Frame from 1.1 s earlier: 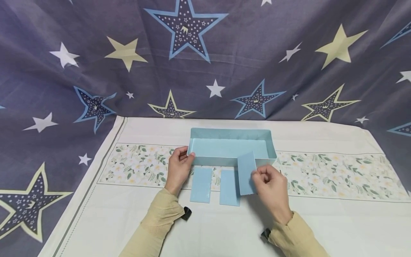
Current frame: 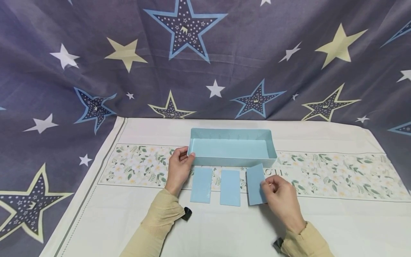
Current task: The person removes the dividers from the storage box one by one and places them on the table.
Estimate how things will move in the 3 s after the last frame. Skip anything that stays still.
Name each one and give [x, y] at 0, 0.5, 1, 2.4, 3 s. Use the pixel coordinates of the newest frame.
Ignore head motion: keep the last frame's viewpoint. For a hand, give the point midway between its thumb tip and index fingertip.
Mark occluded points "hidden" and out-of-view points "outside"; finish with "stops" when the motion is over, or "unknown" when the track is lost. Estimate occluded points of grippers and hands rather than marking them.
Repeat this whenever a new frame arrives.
right hand: [258, 184] [259, 185] [262, 188] stops

